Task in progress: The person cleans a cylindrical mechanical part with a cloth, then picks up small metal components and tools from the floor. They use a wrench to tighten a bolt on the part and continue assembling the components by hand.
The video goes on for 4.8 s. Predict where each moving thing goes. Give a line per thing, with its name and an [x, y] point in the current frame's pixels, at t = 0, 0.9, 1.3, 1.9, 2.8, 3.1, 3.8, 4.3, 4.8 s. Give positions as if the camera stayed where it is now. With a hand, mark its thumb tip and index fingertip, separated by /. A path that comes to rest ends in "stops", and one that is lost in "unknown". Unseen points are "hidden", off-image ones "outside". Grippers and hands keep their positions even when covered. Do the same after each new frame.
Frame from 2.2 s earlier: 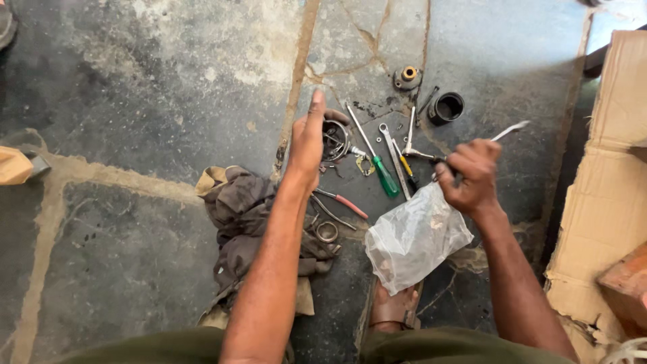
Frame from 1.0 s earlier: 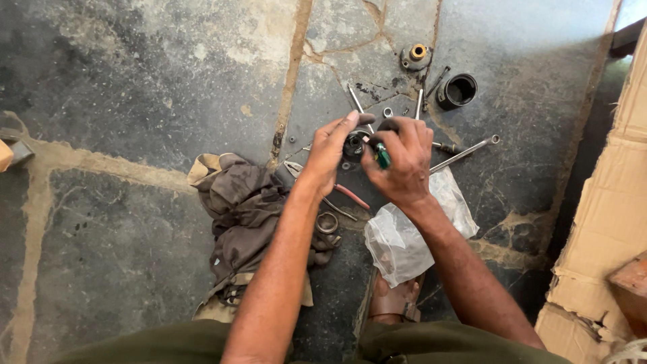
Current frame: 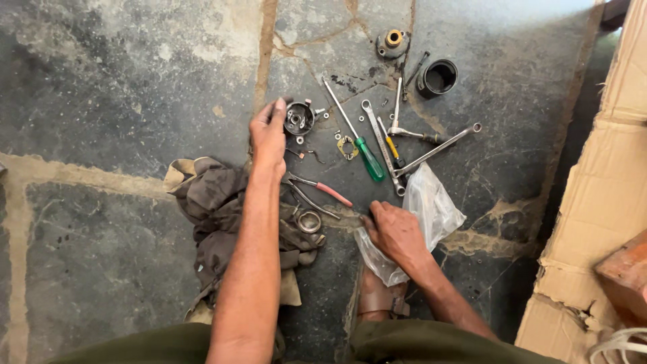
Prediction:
clear plastic bag: [423, 220] [411, 238] stops
small bolt with washers: hidden hidden hidden [347, 166] [341, 144] [346, 143] [361, 135] stops
left hand: [282, 102]/[291, 99] [268, 116]/[268, 110] [271, 89]/[271, 82] [342, 166]/[345, 159] [334, 145]/[341, 135] [338, 143]/[346, 135] [358, 134]/[355, 136] [356, 133]/[355, 134] [358, 137]/[361, 136]
right hand: [364, 218]/[375, 212] [351, 155]/[352, 147] [345, 140]/[342, 133] [348, 173]/[354, 159] [395, 109]/[394, 104] [382, 123]/[385, 126] [365, 139]/[366, 132] [369, 144]/[368, 134] [368, 145]/[369, 136]

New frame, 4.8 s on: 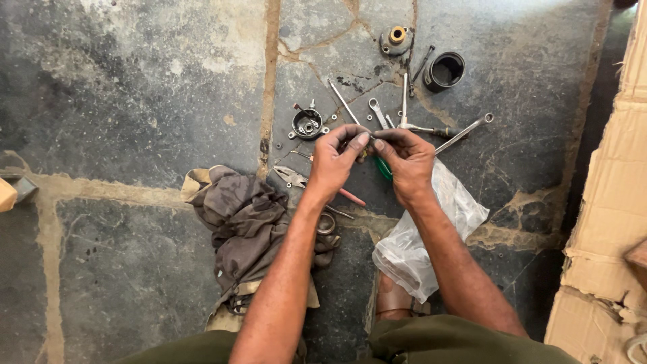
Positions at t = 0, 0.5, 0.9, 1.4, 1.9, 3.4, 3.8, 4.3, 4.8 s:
small bolt with washers: [371, 136] [367, 149] [371, 152] [369, 146] [393, 147] [379, 143] [389, 143] stops
left hand: [366, 137]/[369, 135] [356, 145]/[362, 145] [364, 151]/[368, 149] [361, 145]/[369, 143] [352, 142]/[362, 132] [368, 152]/[367, 141] [378, 152]/[376, 142] [378, 151]/[379, 141] [380, 152]/[382, 141]
right hand: [377, 144]/[378, 136] [375, 156]/[375, 147] [376, 159]/[375, 149] [378, 155]/[379, 145] [400, 150]/[401, 141] [382, 151]/[389, 145] [390, 154]/[399, 147] stops

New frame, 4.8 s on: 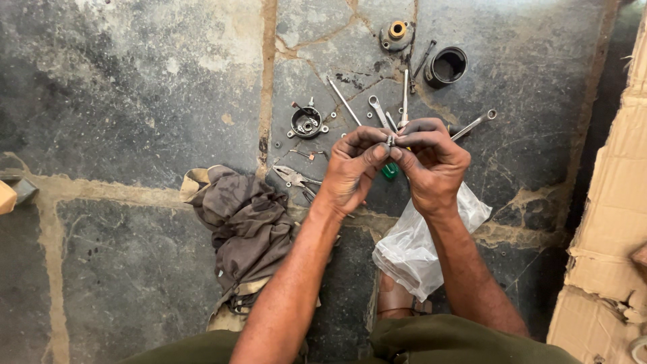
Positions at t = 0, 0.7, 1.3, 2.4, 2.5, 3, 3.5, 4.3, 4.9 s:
carbon brush with wire lead: [311, 157] [311, 157] [311, 157] [311, 157] [311, 157] [311, 157] [332, 156] [365, 156] [376, 152]
left hand: [380, 149]/[382, 138] [377, 146]/[379, 134] [379, 150]/[381, 137] [288, 155]/[284, 146] [259, 153]/[255, 143] [292, 157]/[290, 144] [293, 163]/[293, 156] [359, 153]/[359, 142] [368, 154]/[370, 147]
right hand: [393, 151]/[401, 140] [390, 149]/[400, 139] [392, 152]/[402, 142] [398, 157]/[399, 150] [391, 160]/[392, 153] [341, 199]/[346, 193] [346, 182]/[349, 169] [380, 160]/[374, 161] [392, 159]/[392, 148]

